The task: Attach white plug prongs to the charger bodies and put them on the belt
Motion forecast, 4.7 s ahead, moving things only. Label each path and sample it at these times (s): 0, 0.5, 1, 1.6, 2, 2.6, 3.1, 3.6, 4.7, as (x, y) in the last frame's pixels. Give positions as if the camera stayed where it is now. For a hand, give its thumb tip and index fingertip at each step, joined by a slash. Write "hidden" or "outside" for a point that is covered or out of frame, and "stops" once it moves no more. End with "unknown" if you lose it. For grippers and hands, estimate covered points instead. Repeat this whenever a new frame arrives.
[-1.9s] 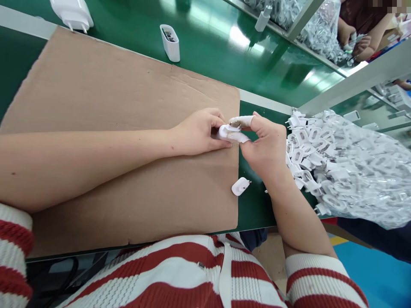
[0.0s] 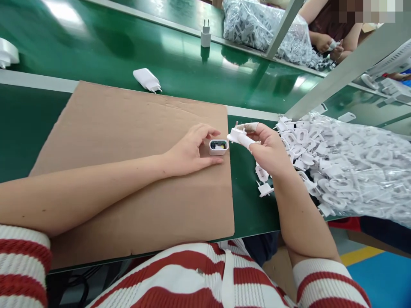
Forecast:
white charger body: (218, 146) (223, 147) (219, 145) (215, 149) (212, 150) (213, 153) (222, 148) (178, 69) (158, 67)
white plug prong cap: (236, 135) (237, 137) (231, 137) (215, 146) (213, 147) (215, 149) (226, 142) (182, 56) (152, 54)
white charger body: hidden hidden hidden (273, 99) (273, 99) (273, 99) (273, 99) (273, 99) (237, 152)
white plug prong cap: hidden hidden hidden hidden hidden hidden hidden (264, 140) (248, 138)
left hand: (222, 159)/(222, 137) (223, 163)/(220, 129) (216, 157)/(219, 144) (222, 157)/(222, 152) (222, 157)/(220, 155) (222, 158)/(218, 156) (222, 148)/(218, 141) (200, 74)/(176, 62) (231, 157)/(232, 149)
right hand: (235, 140)/(235, 131) (239, 142)/(237, 134) (229, 141)/(236, 135) (230, 148)/(222, 142) (230, 147)/(220, 146) (233, 154)/(227, 154) (246, 154)/(248, 132) (262, 147)/(257, 127) (248, 139)/(252, 129)

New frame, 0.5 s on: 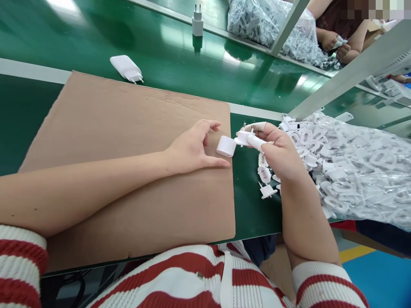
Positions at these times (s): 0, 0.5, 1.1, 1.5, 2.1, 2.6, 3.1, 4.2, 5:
white charger body: (226, 146) (222, 145) (218, 149) (215, 150) (217, 154) (226, 148) (181, 61) (161, 58) (161, 58)
white plug prong cap: (243, 138) (237, 137) (220, 146) (218, 147) (220, 149) (232, 143) (187, 47) (155, 41) hidden
white charger body: hidden hidden (281, 98) (281, 98) (281, 98) (281, 98) (281, 98) (243, 152) (231, 153)
white plug prong cap: hidden hidden hidden hidden hidden hidden (269, 140) (254, 138) (244, 144)
left hand: (226, 163)/(223, 127) (219, 157)/(222, 143) (225, 157)/(225, 152) (225, 157)/(223, 155) (225, 158)/(221, 155) (226, 148)/(221, 140) (204, 67)/(179, 54) (235, 157)/(235, 149) (234, 162)/(230, 159)
right hand: (245, 142)/(242, 134) (234, 141)/(241, 135) (235, 148)/(226, 141) (234, 147)/(224, 145) (237, 154)/(231, 154) (250, 154)/(252, 131) (266, 148)/(262, 127) (254, 139)/(258, 128) (245, 138)/(245, 130)

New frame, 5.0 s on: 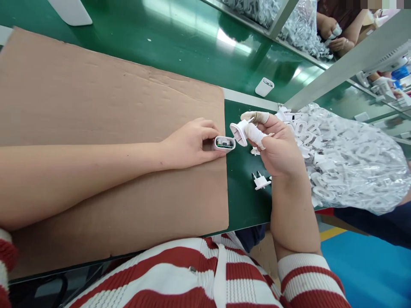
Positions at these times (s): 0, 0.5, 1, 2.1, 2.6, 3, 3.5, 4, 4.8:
white charger body: (225, 143) (224, 143) (220, 144) (219, 144) (219, 144) (223, 137) (210, 59) (195, 48) (195, 48)
white plug prong cap: (240, 133) (239, 130) (223, 139) (220, 140) (221, 141) (227, 129) (212, 48) (194, 32) (194, 32)
white charger body: (265, 86) (265, 86) (265, 86) (265, 86) (265, 86) (265, 86) (265, 86) (206, 86) (223, 137)
white plug prong cap: hidden hidden hidden hidden hidden (274, 133) (275, 121) (270, 119) (227, 133)
left hand: (228, 153)/(224, 149) (228, 153)/(222, 151) (228, 153)/(218, 153) (227, 154)/(218, 153) (227, 153)/(216, 153) (228, 144)/(221, 139) (222, 69)/(206, 44) (207, 89)/(195, 79) (232, 148)/(227, 145)
right hand: (241, 126)/(241, 118) (236, 134)/(242, 118) (235, 140)/(223, 133) (234, 142)/(223, 135) (236, 144)/(223, 139) (232, 135)/(229, 114) (269, 123)/(266, 118) (262, 125)/(260, 114) (237, 137)/(228, 133)

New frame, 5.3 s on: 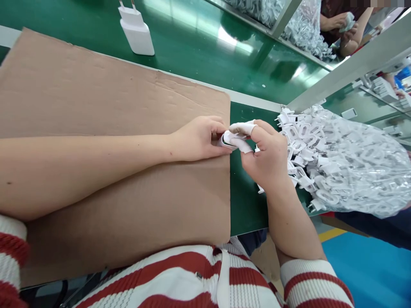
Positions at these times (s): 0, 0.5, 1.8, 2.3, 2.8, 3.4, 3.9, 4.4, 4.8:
white charger body: (227, 141) (227, 143) hidden hidden (171, 32) stops
white plug prong cap: (230, 137) (230, 138) hidden hidden (166, 19) stops
white charger body: hidden hidden hidden (250, 79) (250, 79) (250, 79) (250, 79) (250, 79) (224, 76)
white plug prong cap: hidden hidden hidden hidden hidden hidden hidden (268, 126) (284, 124)
right hand: (240, 138)/(230, 131) (241, 144)/(229, 135) (253, 167)/(268, 152) (256, 167)/(267, 153) (262, 171)/(271, 166) (273, 194)/(288, 187) (282, 165)/(282, 150) (267, 135)/(265, 117) (284, 127)/(282, 113)

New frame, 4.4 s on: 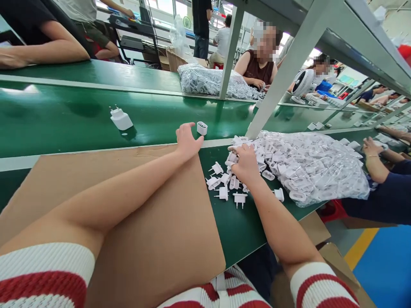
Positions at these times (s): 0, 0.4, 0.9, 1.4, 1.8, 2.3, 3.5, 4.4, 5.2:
white charger body: (202, 128) (199, 131) (185, 187) (182, 185) (177, 187) (176, 188) (179, 189) hidden (18, 131)
white plug prong cap: (232, 157) (239, 154) (211, 169) (182, 177) (174, 183) (177, 185) (182, 185) hidden (1, 123)
white charger body: (241, 126) (241, 126) (241, 126) (241, 126) (241, 126) (241, 126) (241, 126) (241, 126) (200, 181)
white plug prong cap: hidden hidden hidden hidden hidden hidden hidden (205, 164) (180, 175)
left hand: (202, 140)/(196, 128) (206, 138)/(195, 131) (198, 195)/(190, 180) (191, 191)/(192, 187) (191, 192)/(191, 192) (191, 192)/(189, 194) (183, 190)/(194, 188) (171, 130)/(145, 108) (194, 191)/(193, 180)
right hand: (234, 164)/(228, 151) (234, 157)/(233, 147) (216, 168)/(215, 161) (196, 177)/(197, 176) (190, 179)/(188, 182) (189, 180)/(193, 188) (194, 182)/(190, 183) (210, 163)/(213, 158) (195, 172)/(200, 167)

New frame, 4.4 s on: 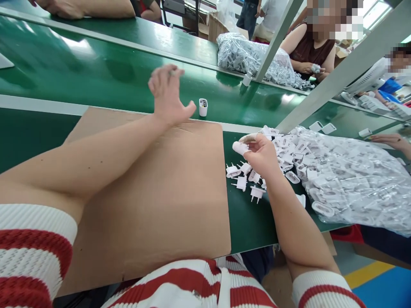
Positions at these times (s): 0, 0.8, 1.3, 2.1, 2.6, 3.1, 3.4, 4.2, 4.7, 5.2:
white charger body: (203, 107) (211, 162) (205, 164) (202, 163) (203, 163) (221, 164) (214, 128) (201, 92) (176, 85) (176, 85)
white plug prong cap: (240, 148) (216, 154) (198, 157) (196, 159) (201, 159) (233, 159) (224, 121) (205, 86) (173, 74) (173, 74)
white charger body: hidden hidden hidden hidden (277, 120) (277, 120) (277, 120) (277, 120) (277, 120) (230, 130)
white plug prong cap: hidden hidden hidden hidden hidden hidden (232, 165) (240, 145) (255, 132) (249, 137)
left hand: (203, 103)/(181, 73) (214, 172)/(215, 161) (214, 171)/(213, 168) (214, 171)/(209, 170) (213, 169)/(206, 170) (213, 167)/(212, 162) (207, 132)/(201, 127) (194, 96)/(185, 72) (247, 119)/(241, 110) (227, 138)/(229, 124)
right hand: (236, 148)/(240, 143) (222, 153)/(227, 149) (216, 159)/(208, 149) (215, 160)/(207, 155) (218, 162)/(209, 161) (222, 164)/(221, 144) (246, 171)/(234, 164) (244, 154)/(237, 138) (254, 138)/(256, 124) (251, 145)/(247, 132)

